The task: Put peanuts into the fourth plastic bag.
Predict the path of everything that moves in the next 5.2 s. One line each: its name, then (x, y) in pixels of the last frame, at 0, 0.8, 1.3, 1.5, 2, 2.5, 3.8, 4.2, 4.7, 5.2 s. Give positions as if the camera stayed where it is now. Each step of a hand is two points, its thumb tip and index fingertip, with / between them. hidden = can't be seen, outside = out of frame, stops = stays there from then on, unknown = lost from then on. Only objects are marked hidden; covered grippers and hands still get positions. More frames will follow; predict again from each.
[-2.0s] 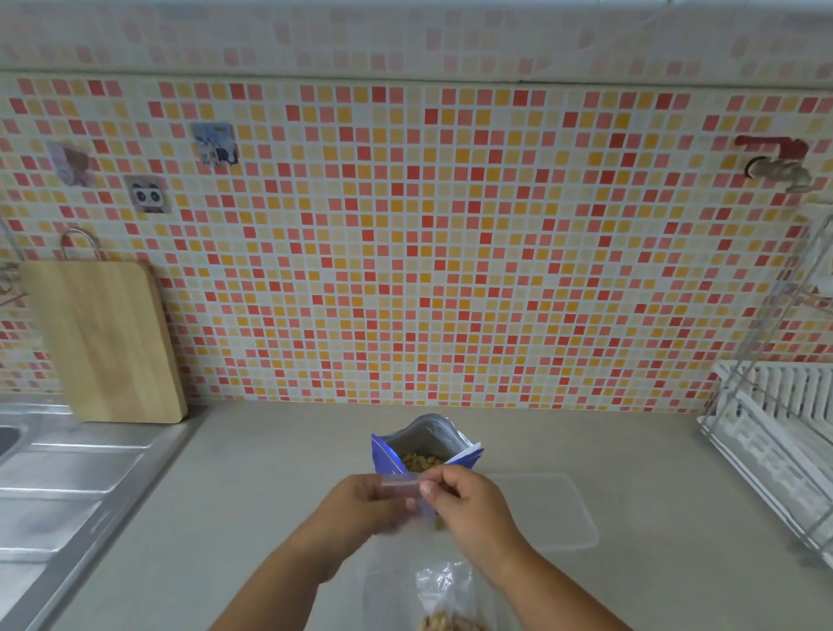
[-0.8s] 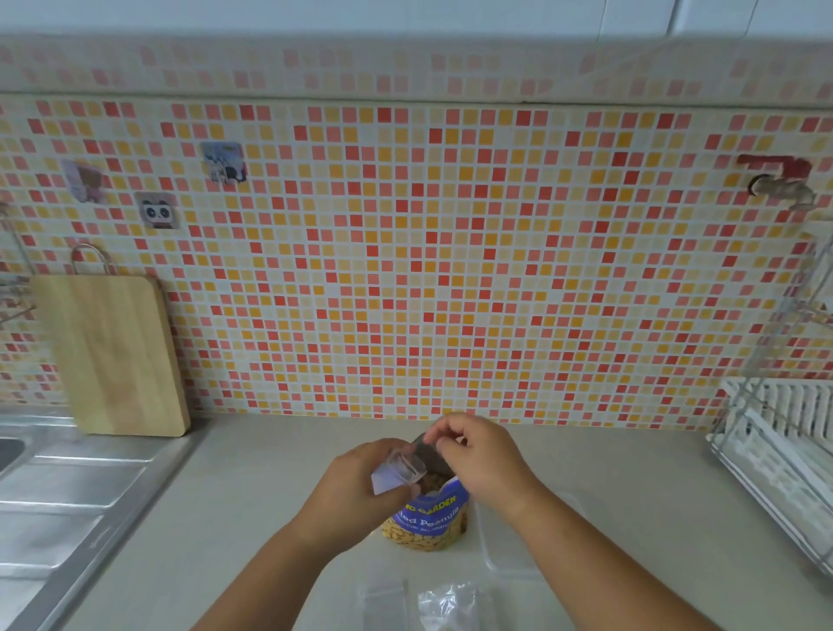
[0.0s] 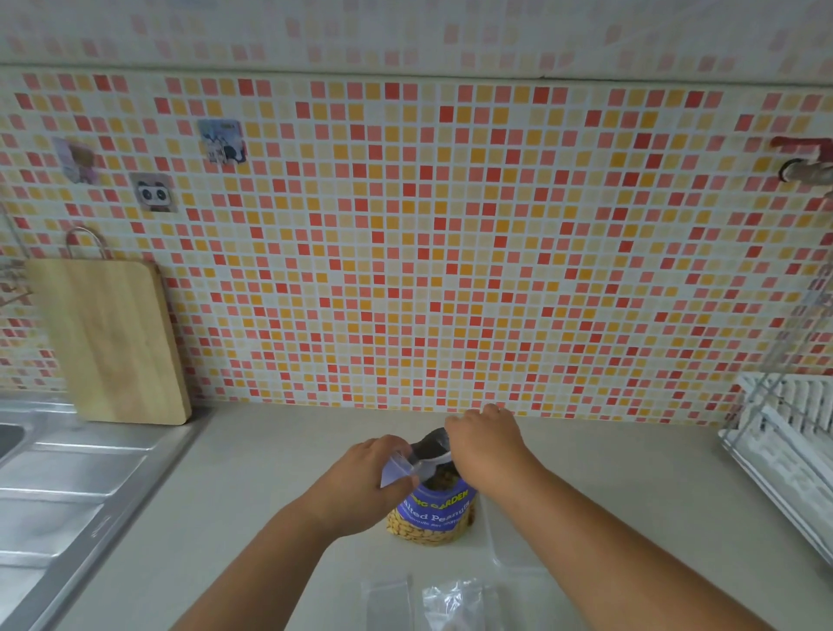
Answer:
white plastic spoon: (436, 461) (443, 482) (469, 452) (472, 439) (440, 425) hidden (469, 441) (441, 415) (466, 431) (490, 447)
small clear zip bag: (401, 470) (394, 459) (397, 462) (409, 456) (426, 444) (414, 445) (423, 453) (424, 434) (393, 463) (412, 505)
left hand: (421, 467)/(416, 446) (412, 453)/(410, 445) (418, 467)/(409, 427) (427, 464)/(420, 422) (451, 436)/(436, 409) (433, 443)/(424, 428) (438, 461)/(429, 424) (440, 432)/(427, 411) (392, 415)/(427, 394) (374, 437)/(421, 455)
right hand: (467, 443)/(457, 424) (465, 459)/(450, 465) (511, 440)/(493, 446) (512, 426)/(498, 432) (458, 395)/(437, 395) (456, 469)/(453, 455) (508, 422)/(494, 426) (460, 380)/(442, 384) (451, 433)/(445, 431) (423, 479)/(430, 489)

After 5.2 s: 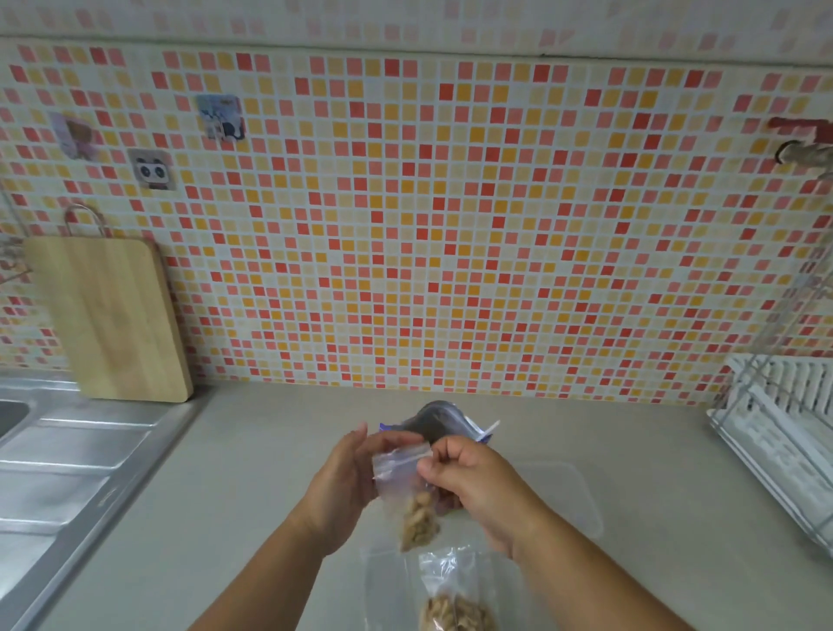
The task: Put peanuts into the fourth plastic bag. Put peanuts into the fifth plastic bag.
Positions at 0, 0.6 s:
small clear zip bag: (409, 494) (426, 613)
small clear zip bag: (388, 588) (362, 579)
left hand: (373, 429)/(418, 447) (344, 555)/(336, 557)
right hand: (420, 470)/(426, 479) (428, 564)/(434, 577)

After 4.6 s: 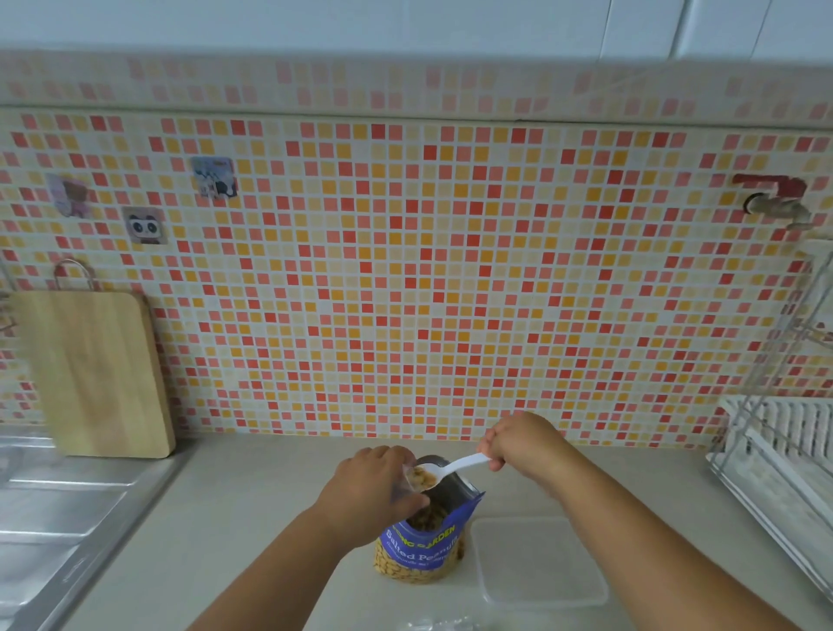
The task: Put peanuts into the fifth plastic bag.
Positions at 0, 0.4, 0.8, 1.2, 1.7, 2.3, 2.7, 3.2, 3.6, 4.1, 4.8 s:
white plastic spoon: (450, 467) (438, 421) (438, 466) (439, 499) (465, 467) (422, 440) (449, 513) (456, 510) (463, 507) (473, 503) (473, 503)
small clear zip bag: (413, 479) (399, 455) (400, 476) (378, 476) (392, 486) (410, 461) (378, 485) (410, 489) (411, 488) (418, 483) outside
left hand: (428, 487)/(417, 449) (417, 448)/(405, 437) (420, 469)/(408, 458) (404, 463)/(394, 460) (417, 493)/(403, 456) (433, 452)/(416, 430) (367, 428)/(385, 423) (401, 439)/(412, 448) (405, 439)/(415, 446) (390, 426)/(399, 436) (333, 605)/(340, 616)
right hand: (491, 443)/(486, 454) (466, 397)/(446, 394) (441, 509)/(446, 495) (472, 480)/(466, 488) (515, 460)/(502, 445) (437, 405)/(424, 405) (450, 484)/(450, 474) (426, 439)/(420, 452) (414, 438)/(413, 446) (439, 425)/(438, 441) (414, 609)/(442, 597)

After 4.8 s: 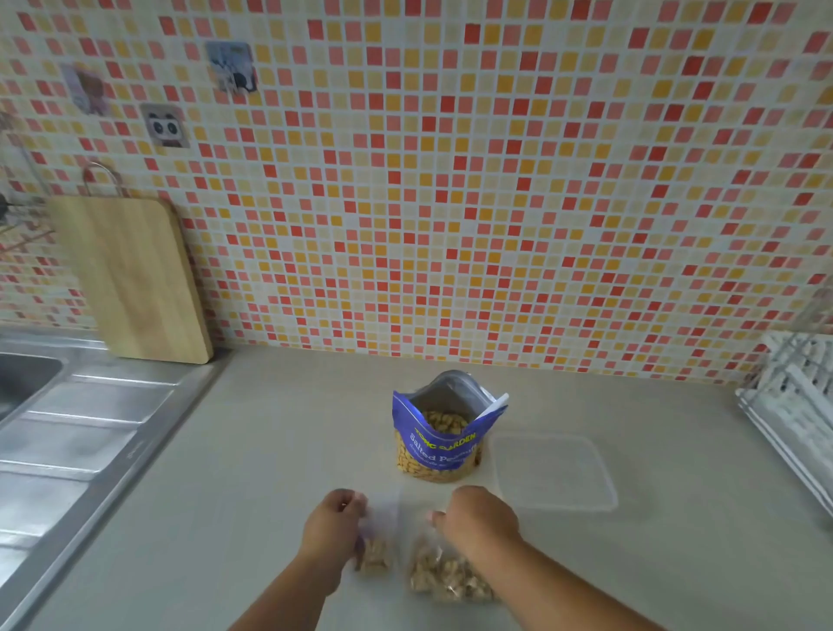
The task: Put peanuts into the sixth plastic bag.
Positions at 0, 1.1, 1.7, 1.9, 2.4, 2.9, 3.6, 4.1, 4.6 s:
small clear zip bag: (436, 562) (422, 420) (428, 403) (424, 405) (397, 553) (399, 547) (399, 547) (399, 547) hidden
small clear zip bag: hidden (463, 548) (463, 548) (463, 548) (458, 566) (440, 502) (430, 419) (429, 414) (407, 542)
left hand: (358, 499)/(364, 508) (421, 381)/(429, 391) (404, 359)/(412, 365) (403, 355)/(409, 365) (376, 515)/(390, 514) (425, 485)/(426, 486) (421, 386)/(433, 395) (400, 363)/(408, 371) (386, 492)/(393, 496)
right hand: (431, 506)/(456, 500) (431, 380)/(429, 391) (450, 359)/(455, 373) (450, 351)/(453, 374) (459, 528)/(479, 523) (456, 493)/(462, 498) (430, 387)/(435, 395) (448, 370)/(453, 387) (469, 520)/(489, 513)

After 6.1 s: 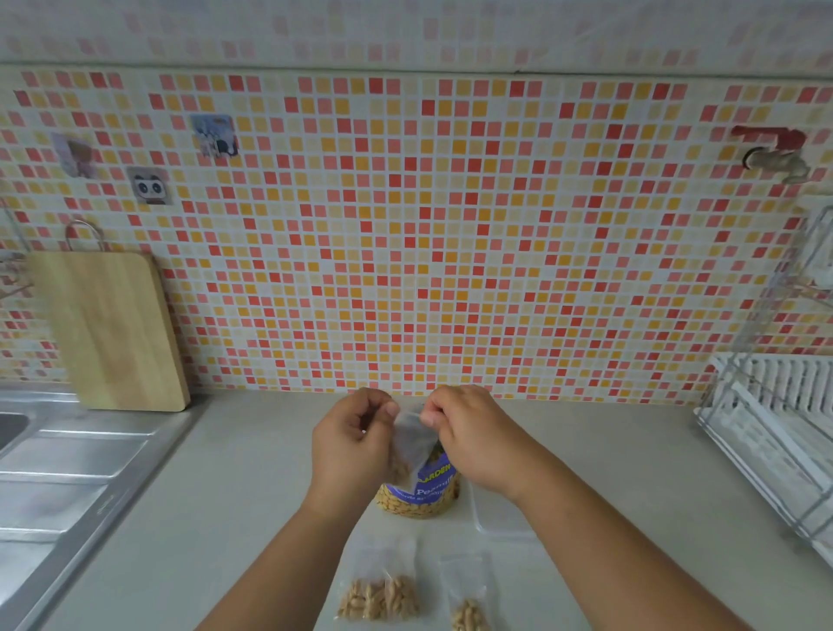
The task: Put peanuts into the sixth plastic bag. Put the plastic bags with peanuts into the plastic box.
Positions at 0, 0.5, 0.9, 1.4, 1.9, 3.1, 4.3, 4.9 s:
small clear zip bag: (410, 449) (404, 479) (409, 580) (441, 569) stops
small clear zip bag: (467, 596) (467, 596) (466, 595) (448, 523) (420, 479) (446, 541) hidden hidden
clear plastic box: (514, 507) (514, 507) (514, 507) (514, 507) (514, 507) (514, 507) (513, 534) outside
clear plastic lid: (514, 501) (514, 501) (514, 501) (514, 501) (514, 501) (514, 501) (514, 518) (544, 599)
left hand: (388, 405)/(398, 411) (386, 432)/(393, 444) (380, 539)/(391, 541) (425, 494)/(425, 500) (417, 443)/(425, 453) (380, 465)/(384, 469) (480, 592)/(448, 493) outside/(467, 545)
right hand: (430, 406)/(424, 417) (443, 443)/(450, 465) (467, 562)/(485, 559) (463, 513)/(464, 516) (420, 448)/(418, 453) (446, 507)/(440, 525) (532, 592)/(495, 496) outside/(511, 543)

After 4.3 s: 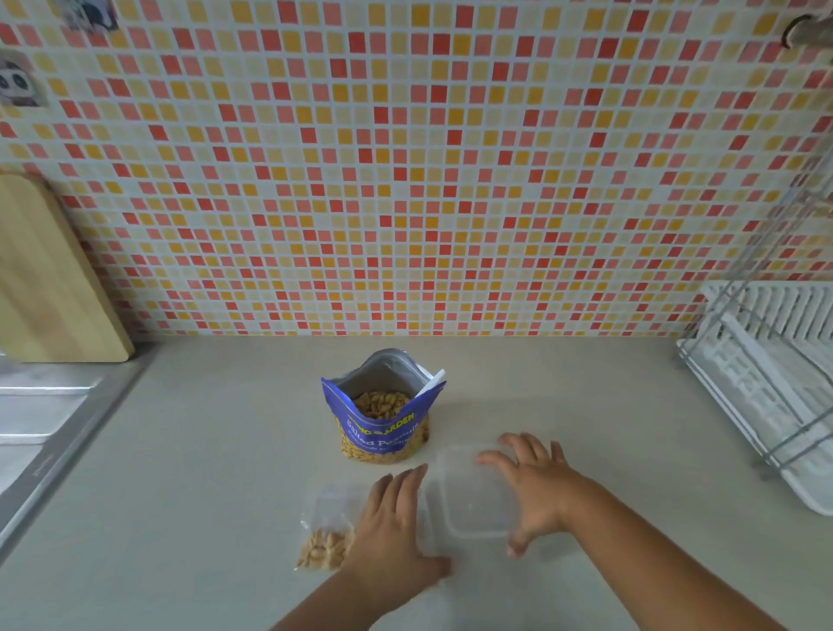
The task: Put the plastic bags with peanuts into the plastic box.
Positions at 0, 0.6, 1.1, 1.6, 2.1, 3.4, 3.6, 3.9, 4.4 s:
small clear zip bag: (320, 533) (320, 533) (320, 533) (329, 545) (337, 556) (500, 592) hidden hidden hidden
small clear zip bag: (371, 547) (371, 547) (371, 547) (374, 544) (375, 542) (521, 584) hidden hidden hidden
small clear zip bag: (413, 542) (413, 542) (413, 542) (413, 525) (412, 541) (553, 593) (550, 601) (539, 593) (518, 603)
small clear zip bag: hidden hidden (439, 602) (439, 602) (439, 602) (563, 606) (566, 617) (561, 603) (563, 612)
clear plastic box: (495, 494) (530, 588) (530, 588) (530, 588) (530, 588) (530, 588) (530, 588) (530, 588) (530, 601)
clear plastic lid: (495, 488) (524, 578) (520, 456) (524, 473) (524, 473) (524, 473) (524, 473) (524, 473) (528, 489)
left hand: (458, 555)/(425, 454) outside/(443, 512) outside/(459, 527) (395, 522)/(373, 470) (367, 519)/(357, 507) (502, 536)/(498, 524) (506, 552)/(496, 526) (499, 579)/(508, 556) (498, 599)/(484, 512)
right hand: (513, 550)/(478, 452) (541, 629)/(492, 504) (513, 510)/(508, 429) (437, 534)/(442, 489) (410, 543)/(414, 490) (538, 549)/(530, 532) (557, 558)/(540, 542) (556, 544)/(534, 526) (545, 502)/(540, 479)

